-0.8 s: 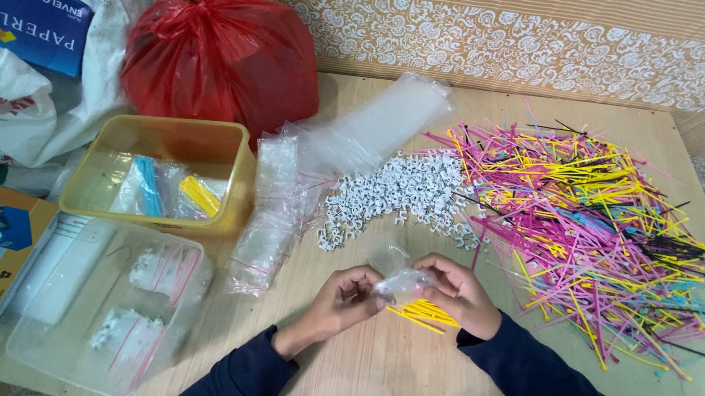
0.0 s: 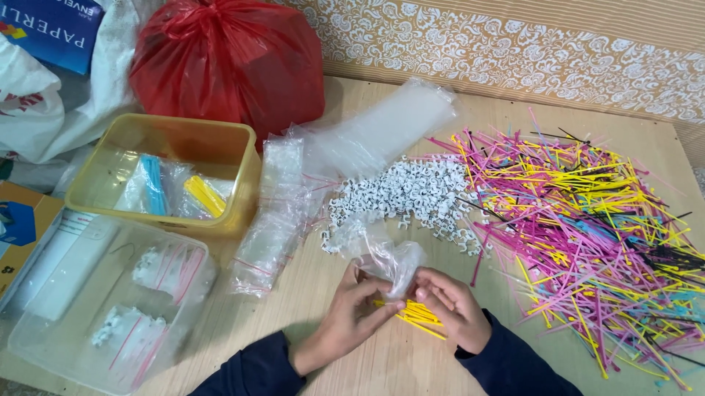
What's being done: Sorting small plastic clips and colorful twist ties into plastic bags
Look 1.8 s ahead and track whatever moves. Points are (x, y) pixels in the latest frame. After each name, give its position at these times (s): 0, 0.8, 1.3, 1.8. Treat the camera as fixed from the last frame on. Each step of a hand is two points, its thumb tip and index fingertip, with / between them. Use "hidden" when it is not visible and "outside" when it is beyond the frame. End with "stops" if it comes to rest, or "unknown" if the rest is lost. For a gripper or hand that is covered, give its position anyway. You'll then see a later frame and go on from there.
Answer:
small clear plastic bag: (383, 256) (387, 282) (392, 272) (395, 260)
left hand: (403, 308)/(397, 291) (372, 265)/(377, 266) (356, 257)/(367, 254) (363, 255)/(381, 250)
right hand: (419, 293)/(405, 279) (424, 290)/(419, 283) (424, 277)/(415, 267) (429, 274)/(429, 262)

